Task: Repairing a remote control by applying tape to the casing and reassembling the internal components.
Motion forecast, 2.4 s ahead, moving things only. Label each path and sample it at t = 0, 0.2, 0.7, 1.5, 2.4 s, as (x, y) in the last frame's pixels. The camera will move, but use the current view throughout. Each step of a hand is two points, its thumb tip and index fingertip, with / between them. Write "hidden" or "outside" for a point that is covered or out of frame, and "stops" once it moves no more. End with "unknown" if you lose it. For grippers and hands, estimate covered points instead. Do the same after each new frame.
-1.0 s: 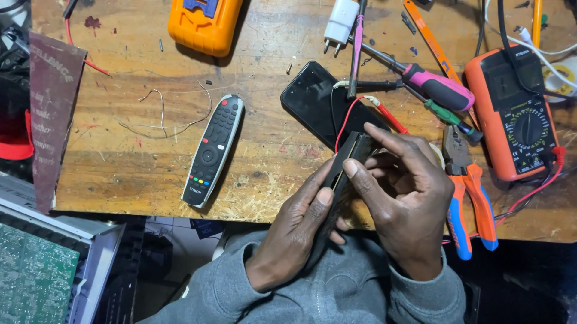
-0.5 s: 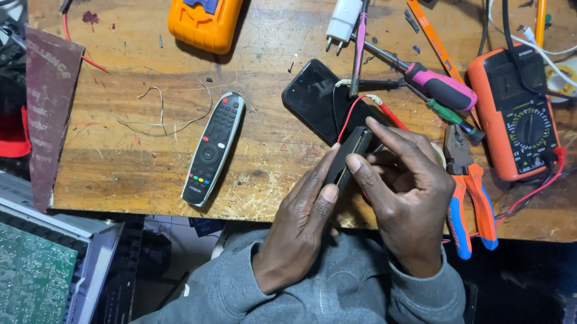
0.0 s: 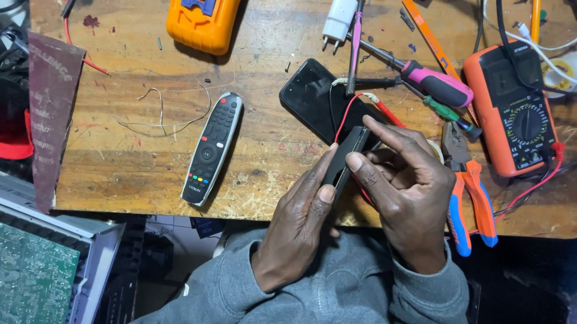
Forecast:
black Sony remote control: (332, 195) (334, 196) (333, 196) (338, 212) (339, 204)
left hand: (330, 189)/(337, 145) (332, 191)/(337, 147) (335, 191)/(335, 152) (327, 182)/(356, 186) (325, 198)/(343, 180)
right hand: (352, 158)/(369, 120) (355, 160)/(372, 122) (358, 164)/(374, 127) (351, 151)/(373, 136) (355, 160)/(353, 135)

